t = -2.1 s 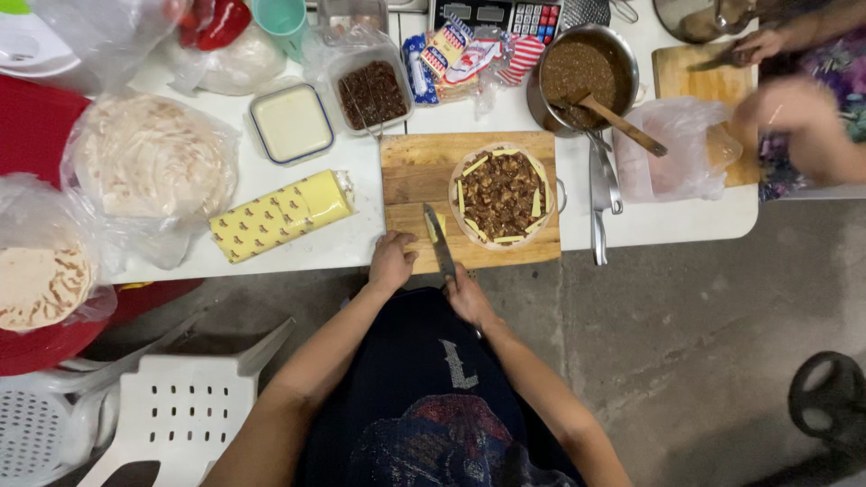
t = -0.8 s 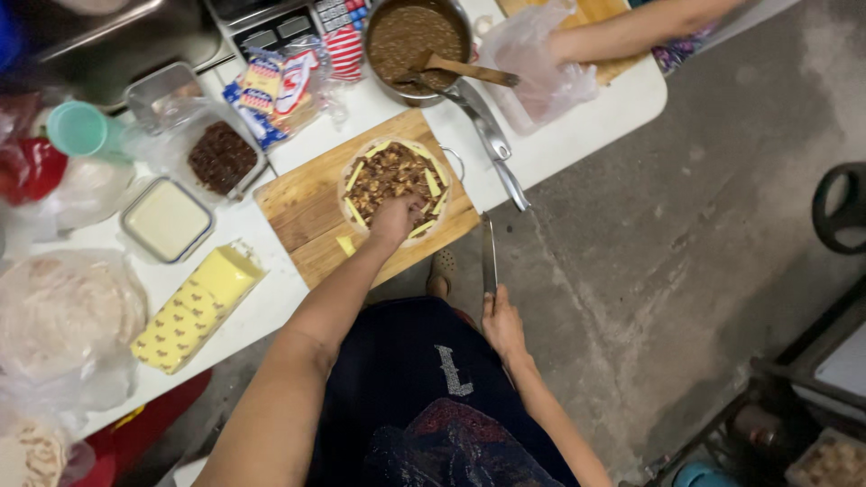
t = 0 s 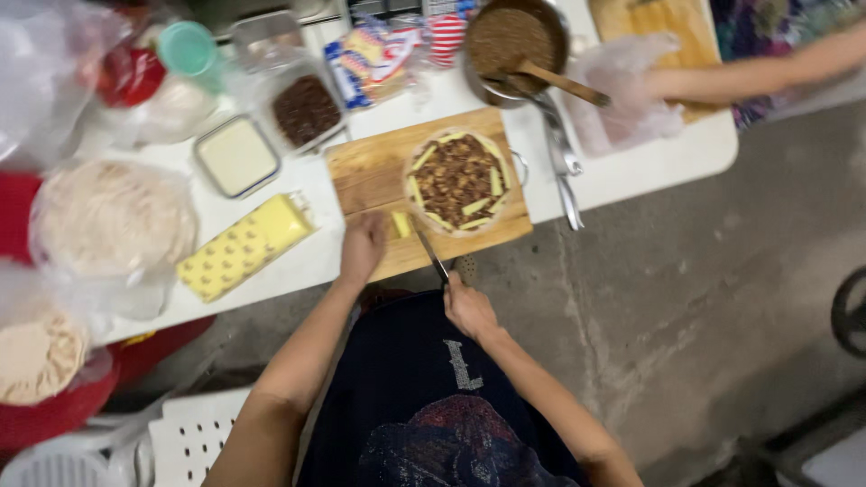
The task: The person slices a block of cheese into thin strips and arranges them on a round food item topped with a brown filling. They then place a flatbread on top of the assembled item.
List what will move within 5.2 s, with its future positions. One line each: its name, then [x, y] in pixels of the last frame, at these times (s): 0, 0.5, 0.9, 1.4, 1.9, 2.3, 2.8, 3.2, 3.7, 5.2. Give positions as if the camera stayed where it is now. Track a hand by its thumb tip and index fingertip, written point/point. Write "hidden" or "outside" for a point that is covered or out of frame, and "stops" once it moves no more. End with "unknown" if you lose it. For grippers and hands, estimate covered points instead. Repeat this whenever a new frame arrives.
kitchen knife: [433, 257] [421, 249] [418, 250] [418, 250] [416, 253] [421, 248] [456, 242] [505, 254] [509, 261] [420, 248]
thin cheese strip: hidden hidden hidden hidden [399, 229] [403, 225] [430, 206] [449, 203] stops
left hand: [385, 222]/[384, 212] [393, 266]/[383, 235] [393, 265]/[384, 235] [393, 266]/[384, 236] [389, 255]/[381, 230] [408, 221]/[406, 213] [434, 205]/[430, 199] [445, 207]/[448, 200] [445, 214]/[449, 193] [391, 266]/[381, 231]
right hand: [447, 289]/[452, 283] [429, 280]/[437, 272] [427, 283]/[436, 275] [426, 288]/[433, 274] [425, 281]/[429, 271] [434, 280]/[439, 270] [460, 273]/[467, 267] [501, 284]/[506, 281] [503, 290]/[508, 288] [429, 286]/[437, 275]

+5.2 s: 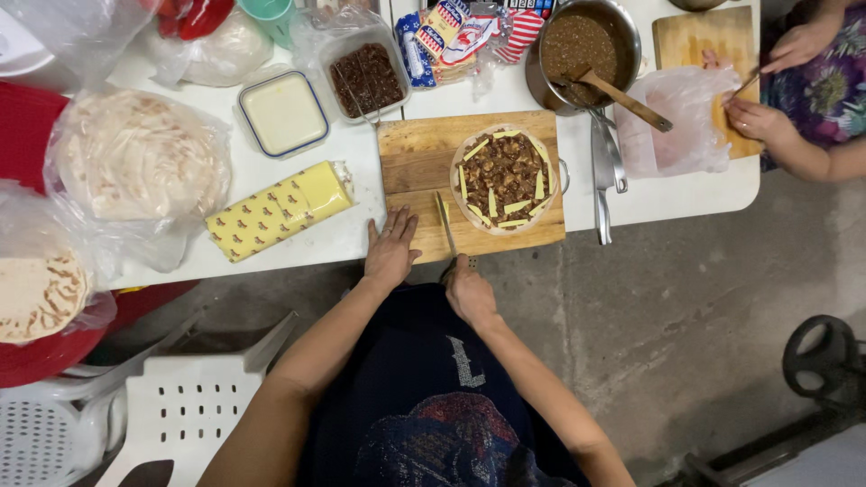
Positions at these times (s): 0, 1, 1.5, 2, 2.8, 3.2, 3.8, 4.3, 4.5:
kitchen knife: [449, 238] [447, 242] [478, 237] [512, 247] [450, 235] stops
thin cheese strip: hidden [430, 216] [461, 206] [470, 194] stops
left hand: [419, 252]/[413, 215] [429, 217]/[421, 204] [465, 205]/[460, 202] [467, 192]/[464, 186] [409, 250]/[406, 220] [413, 251]/[409, 218] [415, 250]/[410, 218] [415, 232]/[409, 207] [439, 208]/[440, 203]
right hand: [453, 277]/[462, 267] [455, 271]/[456, 257] [481, 270]/[488, 266] [512, 279]/[517, 274] [455, 271]/[462, 261] [451, 271]/[461, 265] [448, 275]/[459, 266] [452, 268]/[453, 261] [456, 269]/[459, 263]

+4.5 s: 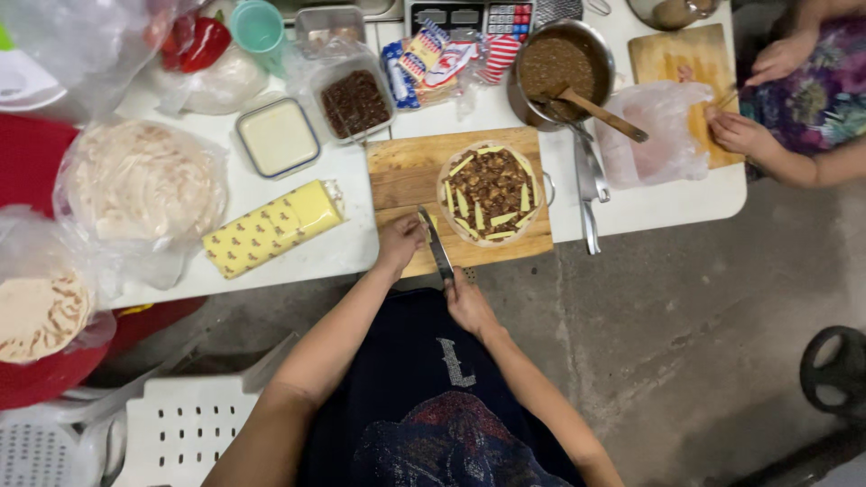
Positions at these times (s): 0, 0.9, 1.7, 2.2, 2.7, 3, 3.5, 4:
kitchen knife: [438, 252] [511, 269] [446, 252] stops
thin cheese strip: [422, 223] [461, 175] [471, 175] stops
left hand: [429, 223]/[431, 218] [458, 182]/[460, 174] [402, 234]/[408, 220] [412, 269]/[408, 235] [411, 268]/[408, 236] [412, 269]/[409, 236] [411, 268]/[409, 235] [438, 225]/[434, 218]
right hand: [447, 282]/[450, 276] [507, 300]/[508, 299] [453, 290]/[460, 283] [444, 288]/[453, 281] [444, 288]/[455, 281] [444, 289]/[454, 280] [441, 285]/[449, 273] [452, 284]/[456, 280]

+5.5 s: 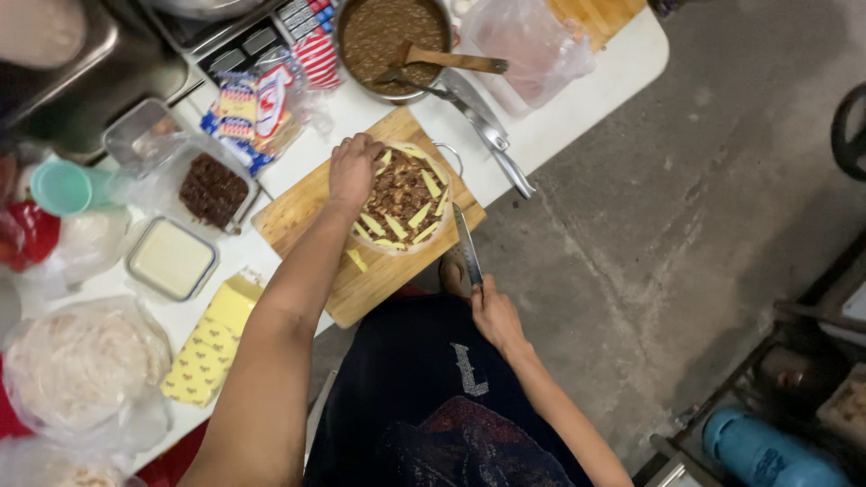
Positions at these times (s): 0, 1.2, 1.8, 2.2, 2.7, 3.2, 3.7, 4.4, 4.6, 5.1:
kitchen knife: [470, 253] [387, 267] [384, 267] [385, 269] [401, 259] [425, 240] [437, 225] [431, 237] [395, 261] [387, 266]
thin cheese strip: hidden hidden hidden hidden [380, 237] [402, 215] [411, 200] stops
left hand: [381, 164]/[381, 144] [367, 299]/[350, 268] [366, 300]/[350, 268] [363, 296]/[349, 268] [385, 238]/[385, 229] [406, 216]/[400, 209] [413, 200]/[410, 192] [360, 223]/[357, 209] [348, 272]/[345, 257] [369, 295]/[359, 273]
right hand: [476, 287]/[480, 287] [406, 300]/[414, 288] [404, 298]/[410, 288] [398, 294]/[400, 281] [418, 288]/[422, 274] [439, 271]/[447, 262] [449, 260]/[453, 246] [443, 273]/[451, 264] [415, 293]/[421, 281] [405, 299]/[413, 288]

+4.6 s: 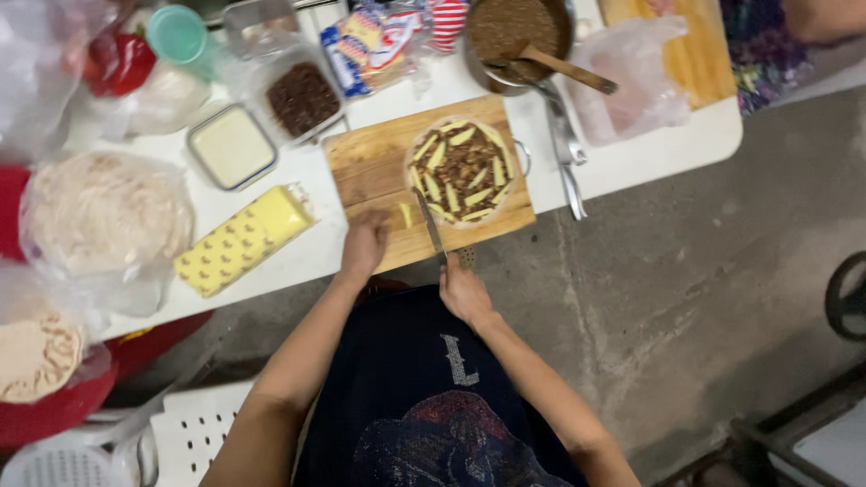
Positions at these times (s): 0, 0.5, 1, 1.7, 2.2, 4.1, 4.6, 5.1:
kitchen knife: [433, 233] [422, 236] [421, 235] [421, 235] [421, 236] [667, 298] [685, 346] [713, 425]
left hand: [387, 225]/[389, 211] [394, 257]/[393, 232] [396, 257]/[396, 232] [396, 257]/[396, 232] [396, 257]/[396, 232] [476, 148]/[478, 141] [478, 144]/[471, 137] [469, 147]/[468, 137]
right hand: [442, 269]/[449, 261] [427, 272]/[438, 266] [427, 269]/[436, 264] [427, 269]/[436, 264] [426, 270]/[436, 263] [723, 364]/[730, 338] unknown

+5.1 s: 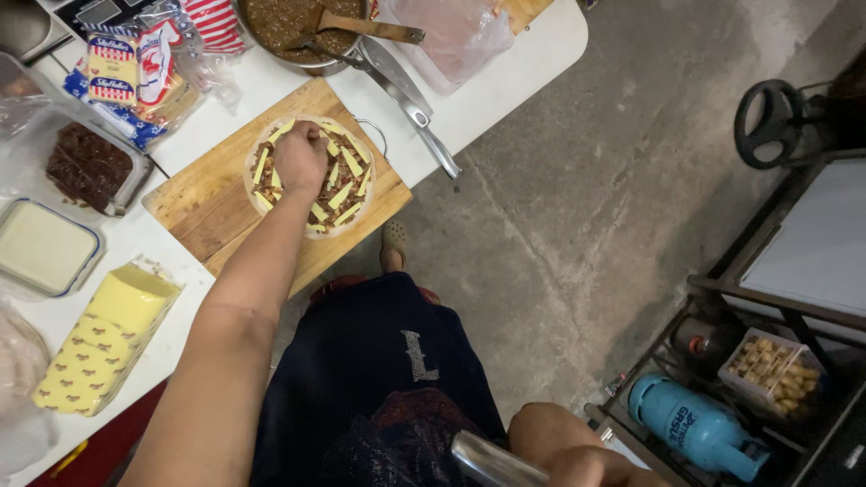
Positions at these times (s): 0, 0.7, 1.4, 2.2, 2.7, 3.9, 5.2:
kitchen knife: [494, 463] [314, 241] [309, 249] [310, 247] [308, 248] [354, 231] [369, 227]
thin cheese strip: hidden hidden hidden hidden hidden [301, 206] [321, 154]
left hand: [321, 141]/[316, 131] [266, 268]/[262, 255] [290, 284]/[280, 261] [291, 284]/[281, 261] [291, 285]/[280, 262] [310, 203]/[305, 197] [278, 185]/[265, 171]
right hand: outside [340, 268]/[344, 264] [331, 281]/[336, 262] [331, 281]/[336, 264] [327, 283]/[331, 264] [368, 264]/[376, 258] [385, 266]/[391, 258]

